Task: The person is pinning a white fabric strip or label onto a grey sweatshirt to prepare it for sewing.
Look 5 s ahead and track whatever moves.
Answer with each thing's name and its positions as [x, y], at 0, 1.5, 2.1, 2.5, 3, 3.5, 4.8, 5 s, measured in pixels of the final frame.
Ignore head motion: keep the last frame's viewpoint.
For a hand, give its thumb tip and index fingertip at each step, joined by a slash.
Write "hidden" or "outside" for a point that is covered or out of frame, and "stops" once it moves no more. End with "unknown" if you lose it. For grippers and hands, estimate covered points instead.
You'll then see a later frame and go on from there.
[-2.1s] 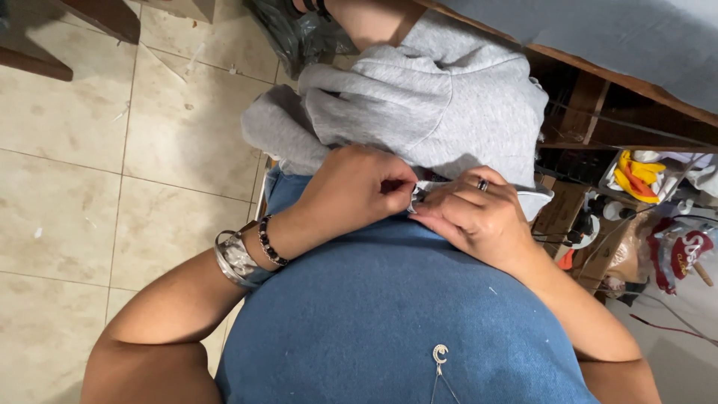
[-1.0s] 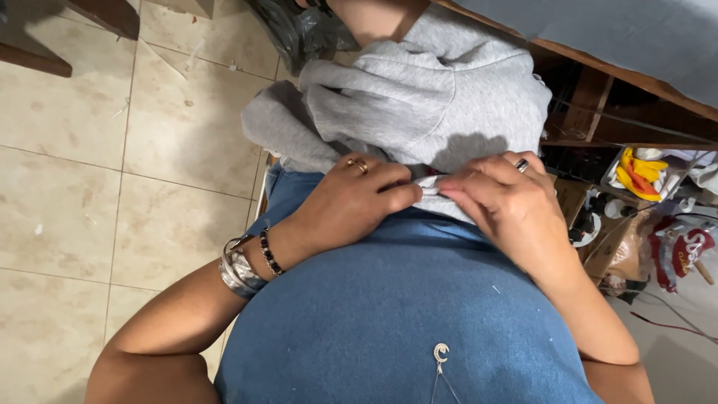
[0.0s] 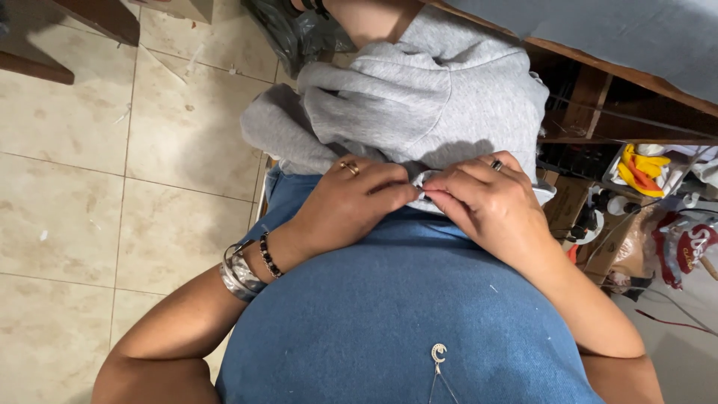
grey sweatshirt: [418, 113] [435, 118] [440, 119] [442, 118] [440, 115] stops
left hand: [406, 192]/[412, 192] [433, 182]/[432, 173] [431, 179]/[418, 186] [435, 184]/[430, 185] [444, 191]/[445, 186] [447, 202]/[435, 206] [441, 195]/[432, 210] [433, 199]/[430, 217]
right hand: [427, 192]/[431, 192] [489, 199]/[482, 185] [497, 210]/[496, 188] [494, 205]/[493, 188] [491, 205]/[488, 196] [484, 220]/[482, 199] [480, 211]/[487, 210] [483, 209]/[488, 208]

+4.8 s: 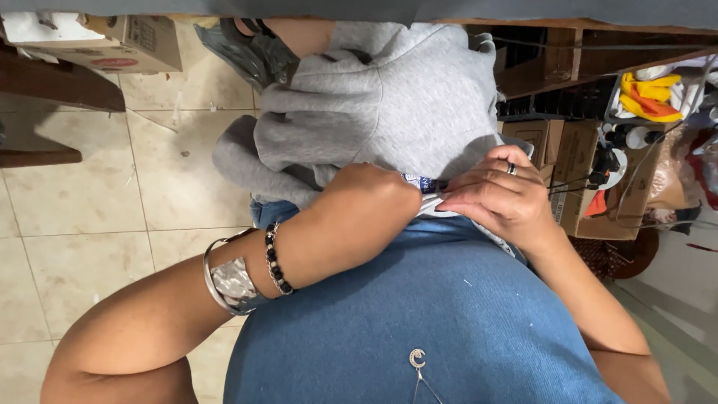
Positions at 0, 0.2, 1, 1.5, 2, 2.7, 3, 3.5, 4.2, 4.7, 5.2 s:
grey sweatshirt: [372, 114] [373, 116] [374, 118] [373, 121] [370, 120] [365, 116] [359, 117] [355, 119] [361, 118] stops
left hand: [399, 196]/[393, 214] [391, 202]/[392, 221] [391, 210]/[408, 192] [382, 201]/[387, 197] [380, 200]/[373, 195] [385, 202]/[383, 200] [381, 195]/[371, 205] [382, 201]/[375, 199] [375, 199]/[367, 204] [378, 203]/[376, 196] [380, 202]/[377, 192]
right hand: [438, 205]/[445, 202] [440, 202]/[446, 200] [443, 195]/[451, 189] [441, 195]/[449, 189] [439, 195]/[448, 190] [414, 203]/[415, 189] [412, 203]/[412, 188] [416, 202]/[418, 190] [403, 195]/[404, 193] [423, 212]/[420, 192] [409, 201]/[408, 193]

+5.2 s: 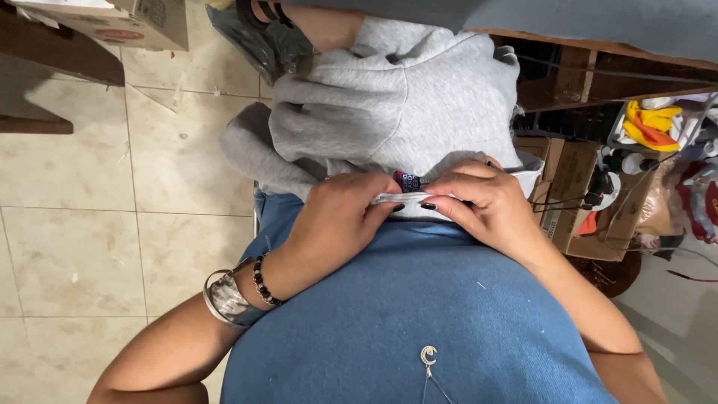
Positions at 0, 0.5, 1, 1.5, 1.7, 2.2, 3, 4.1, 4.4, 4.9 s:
right hand: [425, 205]/[424, 197] [410, 204]/[409, 194] [446, 210]/[447, 181] [453, 199]/[455, 187] [448, 198]/[449, 186] [433, 197]/[430, 190] [440, 199]/[439, 192] [562, 135]/[561, 124] [492, 187]/[487, 170] [478, 192]/[464, 188]

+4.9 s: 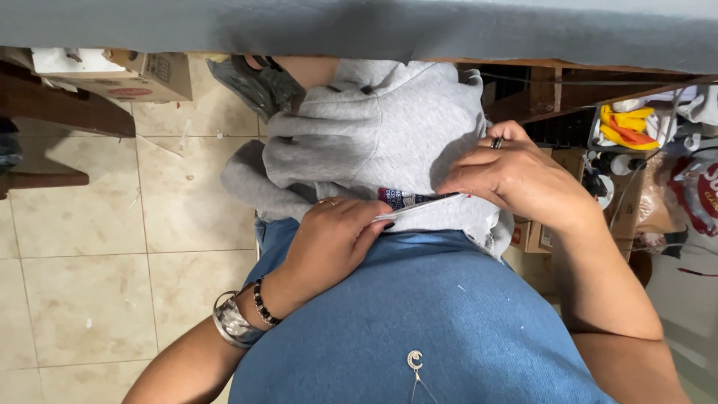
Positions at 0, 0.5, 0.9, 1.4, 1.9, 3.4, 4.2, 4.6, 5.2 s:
grey sweatshirt: [374, 148] [375, 147] [374, 147] [361, 146] [363, 148] [367, 148] [359, 146] [354, 149] [349, 152]
left hand: [387, 222]/[389, 212] [387, 222]/[388, 211] [386, 221]/[388, 213] [386, 225]/[385, 213] [379, 222]/[385, 204] [369, 225]/[370, 216] [363, 220]/[365, 205] [362, 221]/[364, 212] [364, 233]/[361, 207]
right hand: [454, 197]/[440, 195] [455, 193]/[446, 188] [487, 140]/[493, 140] [419, 215]/[411, 197] [395, 221]/[392, 212] [392, 222]/[389, 218] [383, 214]/[377, 201] [382, 218]/[378, 211] [373, 231]/[370, 225]

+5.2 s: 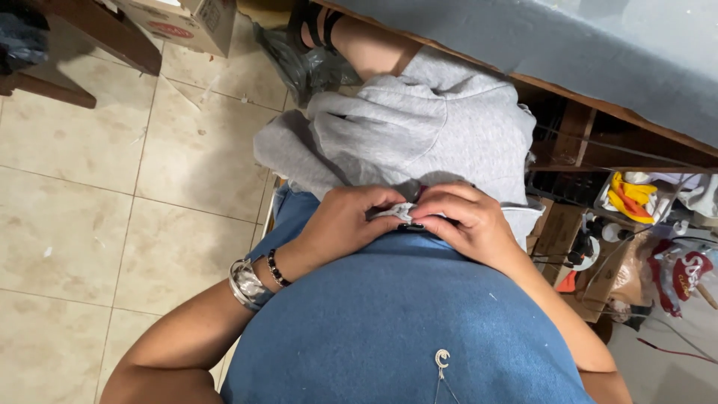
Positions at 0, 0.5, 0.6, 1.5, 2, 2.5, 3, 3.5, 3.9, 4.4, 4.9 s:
left hand: [403, 221]/[405, 196] [401, 222]/[400, 200] [400, 223]/[399, 201] [383, 216]/[386, 214] [387, 222]/[385, 220] [390, 216]/[405, 217] [397, 216]/[405, 215] [390, 217]/[397, 212] [387, 221]/[391, 203] [391, 216]/[391, 218] [388, 219]/[379, 228]
right hand: [414, 221]/[413, 214] [412, 221]/[406, 212] [407, 223]/[401, 212] [397, 229]/[399, 222] [395, 233]/[398, 227] [418, 207]/[412, 203] [405, 212]/[404, 207] [405, 211]/[399, 205] [404, 213]/[399, 207] [402, 210]/[397, 207] [401, 219]/[402, 211]

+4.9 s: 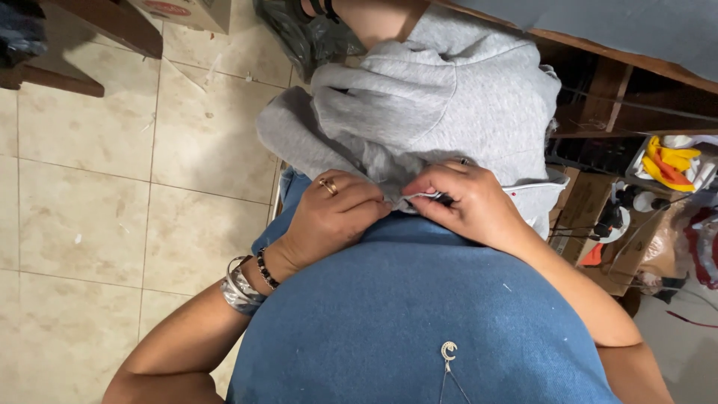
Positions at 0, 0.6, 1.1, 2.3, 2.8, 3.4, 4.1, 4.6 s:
left hand: [392, 204]/[384, 213] [388, 200]/[389, 186] [396, 203]/[399, 186] [399, 206]/[410, 195] [406, 211]/[399, 202] [404, 215]/[397, 207] [408, 213]/[406, 194] [407, 213]/[410, 184]
right hand: [407, 202]/[408, 193] [411, 196]/[404, 185] [405, 214]/[407, 202] [420, 214]/[425, 188] [434, 197]/[434, 194] [414, 202]/[416, 200] [416, 203]/[415, 202] [412, 205]/[421, 205]

